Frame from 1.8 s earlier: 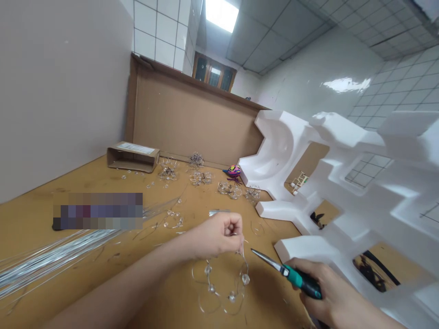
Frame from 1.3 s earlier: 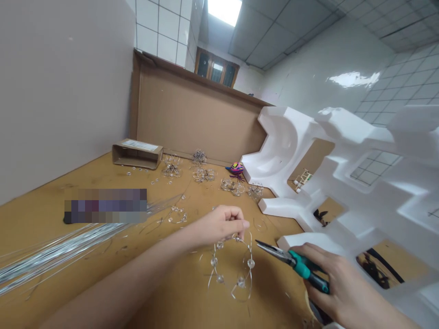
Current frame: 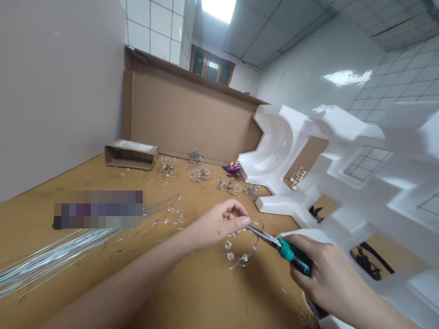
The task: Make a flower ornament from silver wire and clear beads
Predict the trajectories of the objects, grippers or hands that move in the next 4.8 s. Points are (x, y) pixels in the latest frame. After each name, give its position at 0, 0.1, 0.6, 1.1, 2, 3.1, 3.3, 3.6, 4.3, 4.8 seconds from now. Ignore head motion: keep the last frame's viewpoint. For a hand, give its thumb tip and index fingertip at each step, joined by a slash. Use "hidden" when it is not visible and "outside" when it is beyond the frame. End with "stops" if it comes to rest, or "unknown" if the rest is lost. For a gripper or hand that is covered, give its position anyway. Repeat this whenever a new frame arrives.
green-handled needle-nose pliers: (284, 249) (288, 241) (286, 239) (287, 238) (292, 234) (291, 241) (290, 240) (290, 238) (292, 241) (295, 220)
silver wire flower ring with clear beads: (241, 244) (247, 234) (246, 236) (246, 238) (248, 237) (249, 241) (249, 242) (250, 242) (253, 248) (251, 245)
left hand: (251, 222)/(248, 220) (249, 218)/(247, 222) (246, 209)/(247, 228) (244, 211)/(245, 228) (247, 214)/(248, 228) (247, 217)/(250, 232) (246, 216)/(249, 231) (247, 215)/(249, 230) (249, 222)/(251, 236) (246, 219)/(250, 234)
right hand: (302, 264)/(286, 254) (304, 257)/(289, 248) (296, 251)/(287, 235) (296, 242)/(289, 224) (307, 239)/(296, 224) (307, 249)/(297, 234) (306, 249)/(296, 231) (306, 244)/(293, 226) (310, 250)/(298, 237) (290, 236)/(285, 222)

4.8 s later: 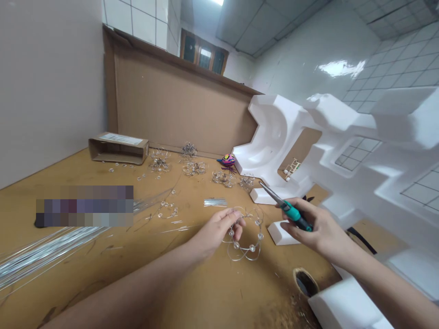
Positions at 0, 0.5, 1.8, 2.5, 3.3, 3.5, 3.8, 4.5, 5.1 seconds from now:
green-handled needle-nose pliers: (288, 209) (253, 208) (216, 239) stops
silver wire flower ring with clear beads: (245, 235) (241, 253) (206, 253) (210, 246) (211, 244) (211, 248) stops
left hand: (240, 210)/(244, 224) (249, 228)/(242, 240) (198, 229)/(202, 238) (199, 238)/(197, 233) (199, 242)/(198, 231) (200, 241)/(198, 230) (199, 242)/(199, 233) (205, 242)/(210, 242) (198, 239)/(197, 245)
right hand: (283, 224)/(279, 211) (248, 217)/(243, 213) (224, 229)/(217, 230) (222, 232)/(217, 230) (222, 230)/(219, 229) (220, 231)/(220, 232) (219, 234)/(221, 236) (217, 239)/(217, 236) (217, 246)/(213, 237)

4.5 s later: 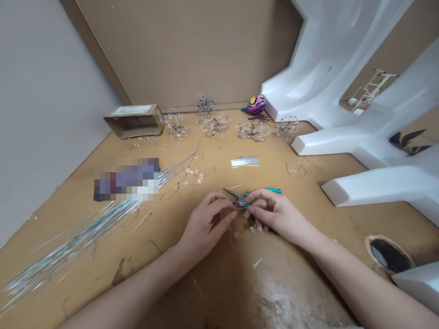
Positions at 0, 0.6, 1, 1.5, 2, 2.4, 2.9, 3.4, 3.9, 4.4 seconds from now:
silver wire flower ring with clear beads: (244, 223) (242, 220) (243, 227) (241, 219) (237, 232) stops
left hand: (233, 212)/(239, 210) (225, 207)/(225, 212) (229, 209)/(223, 221) (225, 203)/(226, 211) (226, 206)/(228, 214) (224, 201)/(224, 209) (222, 200)/(221, 209) (223, 201)/(222, 205) (233, 180)/(239, 178) (238, 176)/(238, 183)
right hand: (248, 208)/(248, 203) (249, 215)/(244, 203) (249, 215)/(243, 205) (250, 211)/(246, 201) (258, 199)/(251, 197) (263, 177)/(258, 180) (248, 169)/(248, 161) (257, 166)/(256, 161) (250, 172)/(249, 172) (252, 178)/(247, 181)

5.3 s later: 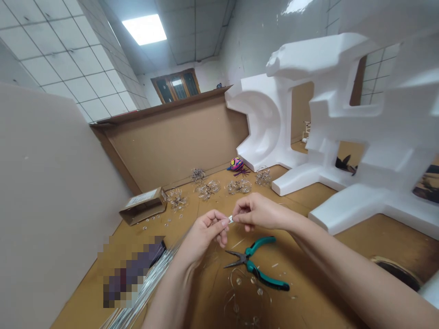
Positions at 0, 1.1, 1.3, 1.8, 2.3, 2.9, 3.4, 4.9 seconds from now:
green-handled needle-nose pliers: (251, 260) (251, 260) (251, 260) (251, 260) (252, 258) (280, 211) (275, 214) (292, 211)
short silver wire strip: (230, 219) (230, 220) (230, 222) (221, 220) (228, 233) (233, 228) (235, 229) (237, 233)
left hand: (230, 221)/(228, 224) (229, 216)/(227, 220) (232, 218)/(229, 222) (224, 218)/(220, 224) (228, 226)/(225, 231) (229, 226)/(225, 232) (232, 228)/(229, 235) (238, 233)/(229, 252)
right hand: (235, 220)/(236, 222) (234, 223)/(230, 208) (234, 227)/(227, 206) (260, 272)/(246, 242) (266, 274)/(257, 254) (284, 210)/(276, 200) (280, 208)/(273, 201) (312, 213)/(300, 210)

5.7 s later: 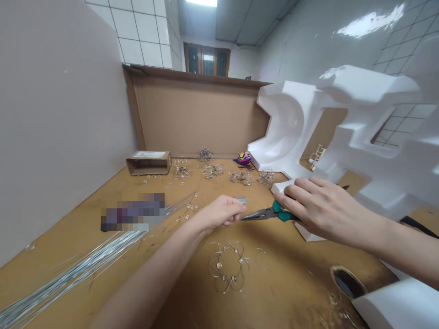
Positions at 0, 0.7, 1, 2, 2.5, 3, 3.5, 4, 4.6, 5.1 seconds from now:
green-handled needle-nose pliers: (280, 211) (288, 220) (287, 221) (271, 234) stops
silver wire flower ring with clear beads: (228, 265) (228, 265) (228, 265) (228, 265) (228, 265) (233, 265) (232, 266) (233, 270) (237, 271) (233, 265)
short silver wire strip: (244, 214) (253, 218) (251, 216) (247, 219) (246, 215) (244, 232) (238, 244) (235, 248) (237, 247) hidden
left hand: (250, 209)/(237, 218) (251, 213)/(241, 225) (250, 215)/(242, 225) (247, 218)/(234, 224) (245, 216)/(240, 222) (228, 240)/(227, 245) (230, 238)/(229, 246) (232, 240)/(230, 250) (237, 250)/(240, 248) (232, 239)/(232, 247)
right hand: (293, 203)/(280, 200) (307, 225)/(294, 223) (308, 232)/(293, 227) (268, 238)/(263, 225) (246, 215)/(247, 222) (248, 231)/(247, 236) (243, 244)/(242, 249) (240, 249)/(239, 256) (238, 246)/(240, 253) (243, 231)/(241, 234)

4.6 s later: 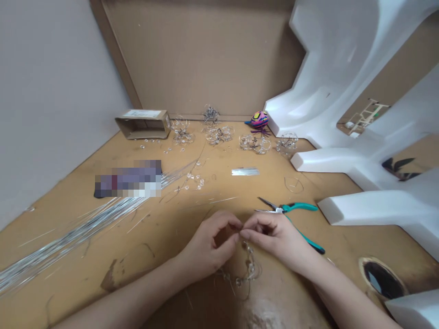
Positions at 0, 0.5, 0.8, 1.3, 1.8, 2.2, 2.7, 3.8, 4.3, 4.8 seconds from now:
silver wire flower ring with clear beads: (238, 261) (233, 253) (230, 241) (237, 234) (240, 239) (239, 243) (239, 244) (228, 256) (224, 268) (214, 275)
left hand: (240, 236)/(244, 234) (235, 222)/(234, 230) (230, 215)/(231, 221) (224, 216)/(228, 212) (227, 221)/(236, 217) (228, 224)/(234, 227) (230, 223)/(231, 228) (229, 214)/(231, 225) (227, 214)/(230, 229) (224, 217)/(222, 233)
right hand: (242, 232)/(244, 238) (250, 215)/(247, 216) (241, 240)/(240, 242) (247, 224)/(246, 231) (248, 223)/(242, 225) (247, 229)/(241, 228) (248, 229)/(237, 229) (240, 238)/(233, 239) (256, 233)/(246, 230) (295, 242)/(283, 204)

